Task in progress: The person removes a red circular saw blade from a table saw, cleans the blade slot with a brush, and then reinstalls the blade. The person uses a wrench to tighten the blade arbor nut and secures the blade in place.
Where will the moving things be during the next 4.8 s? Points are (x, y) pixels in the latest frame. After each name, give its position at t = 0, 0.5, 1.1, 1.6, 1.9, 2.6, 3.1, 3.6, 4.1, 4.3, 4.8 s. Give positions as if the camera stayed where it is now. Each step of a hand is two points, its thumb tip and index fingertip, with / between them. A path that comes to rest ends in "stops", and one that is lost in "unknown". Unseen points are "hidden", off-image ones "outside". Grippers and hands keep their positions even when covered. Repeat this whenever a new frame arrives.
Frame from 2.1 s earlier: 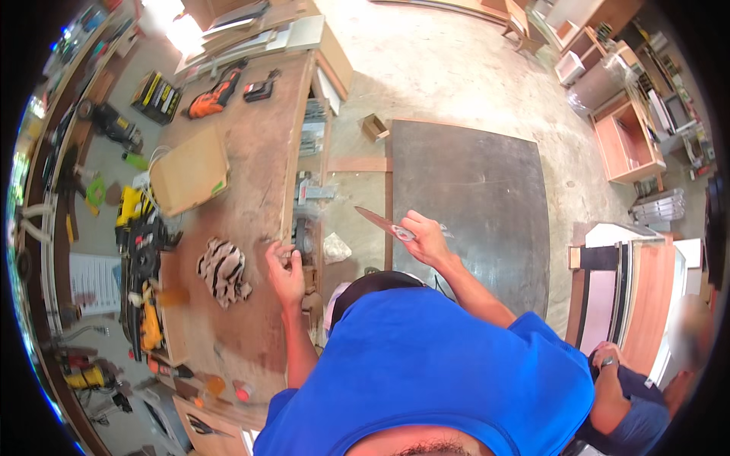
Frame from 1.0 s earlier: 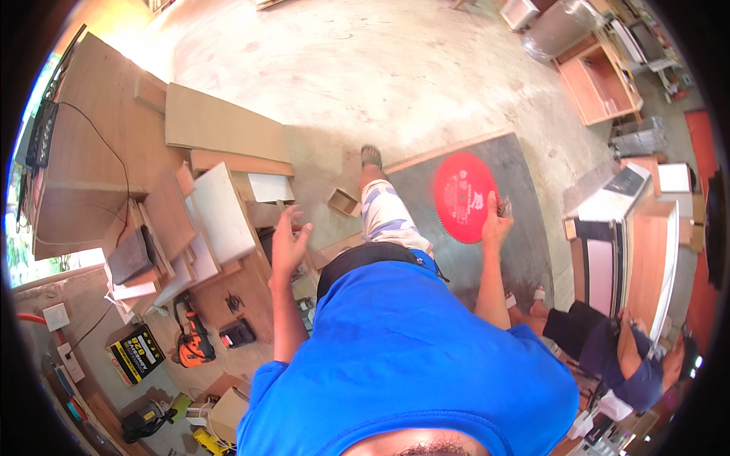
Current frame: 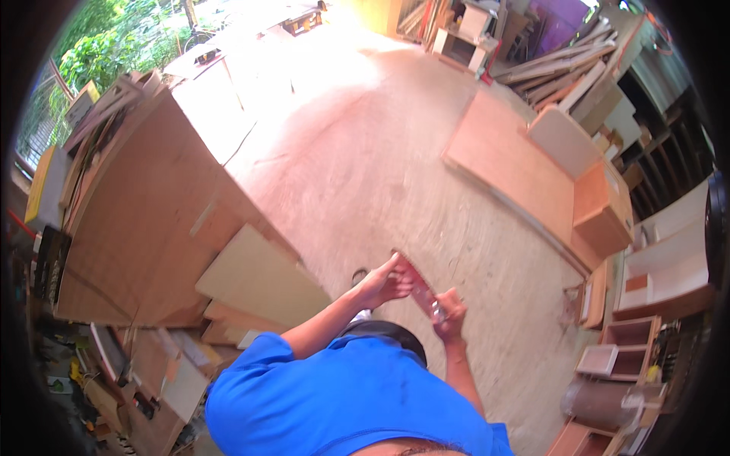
red circular saw blade: (416, 285) (383, 145) (338, 64) (279, 45) (262, 50) (252, 23) (244, 18) (239, 29) stops
metal blade wrenches: (438, 311) (407, 153) (361, 58) (302, 35) (287, 34) (311, 29) (337, 60) (338, 41) (323, 9) (298, 2) (266, 19)
left hand: (395, 258)/(407, 272) (359, 125)/(378, 149) (312, 64)/(337, 64) (263, 50)/(281, 51) (245, 59)/(256, 58) (255, 27)/(246, 27) (235, 24)/(241, 20) (229, 38)/(231, 36) (226, 41)/(226, 51) (236, 24)/(234, 30) (271, 18)/(270, 21)
right hand: (433, 302)/(434, 301) (396, 150)/(397, 145) (352, 61)/(351, 59) (295, 41)/(295, 39) (282, 39)/(282, 38) (307, 31)/(313, 34) (330, 64)/(333, 68) (333, 43)/(336, 46) (318, 10)/(321, 12) outside/(293, 3) outside/(277, 3)

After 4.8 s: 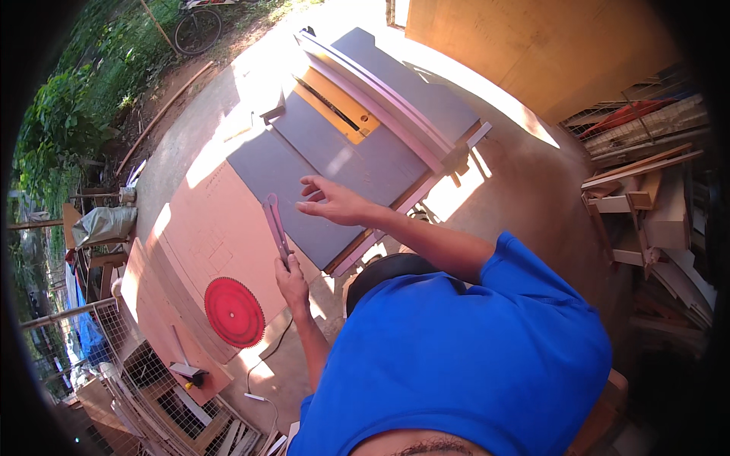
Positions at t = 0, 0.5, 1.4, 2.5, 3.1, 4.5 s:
metal blade wrenches: (278, 231) (262, 247) (270, 249) stops
table saw rip fence: (376, 100) (376, 100) (376, 100) (376, 84) (408, 68) (416, 60)
brown wooden block: (271, 108) (271, 108) (271, 108) (271, 108) (271, 108) (232, 140)
left hand: (292, 256)/(293, 257) (280, 261)/(260, 262) (407, 150)/(388, 143) (417, 70)/(411, 72) (457, 50)/(449, 56) (251, 145)/(221, 155)
right hand: (300, 202)/(301, 188) (471, 117)/(460, 126) (445, 122)/(427, 132) (455, 190)/(452, 191) (457, 188)/(457, 183) (459, 159)/(469, 160)

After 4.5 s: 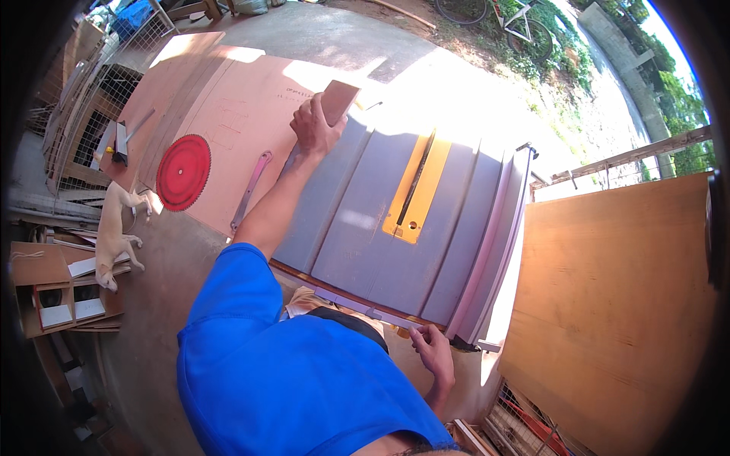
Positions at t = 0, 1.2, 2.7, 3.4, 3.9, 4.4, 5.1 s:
brown wooden block: (336, 101) (253, 110) (253, 110) (253, 110) (253, 110) hidden hidden
dark sandpaper piece: (366, 104) (356, 89) (258, 98) (257, 98) (254, 98) stops
left hand: (342, 119)/(320, 94) (356, 88)/(347, 77) (270, 119)/(274, 104) (266, 118)/(274, 105) (273, 125)/(272, 106) (270, 127)/(270, 110) (290, 104)/(283, 84)
right hand: (412, 330)/(417, 336) (403, 300)/(408, 298) (316, 187)/(319, 185) (316, 185)/(319, 184) (272, 132)/(284, 120) (274, 132)/(281, 122) (279, 134)/(285, 123)

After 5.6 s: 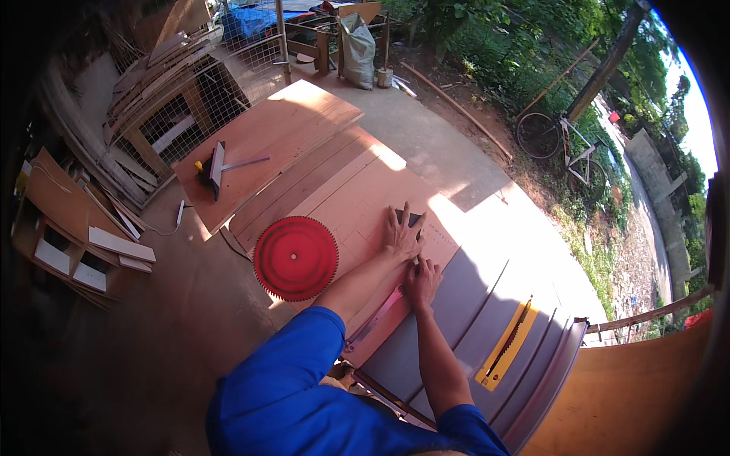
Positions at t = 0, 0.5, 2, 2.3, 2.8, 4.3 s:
brown wooden block: hidden (358, 176) (350, 201) stops
dark sandpaper piece: (407, 220) (358, 172) (352, 193) stops
yellow throat plate: (506, 344) (506, 344) (502, 341) (501, 336) (520, 330) (421, 228)
left hand: (422, 238)/(424, 213) (376, 189)/(371, 162) (470, 384)/(473, 379) (470, 380)/(472, 375) (513, 369)/(506, 356) (385, 397)/(385, 397)
right hand: (412, 265)/(419, 255) (409, 265)/(415, 254) (483, 377)/(485, 373) (482, 376)/(484, 374) (527, 357)/(524, 360) (537, 399)/(547, 398)

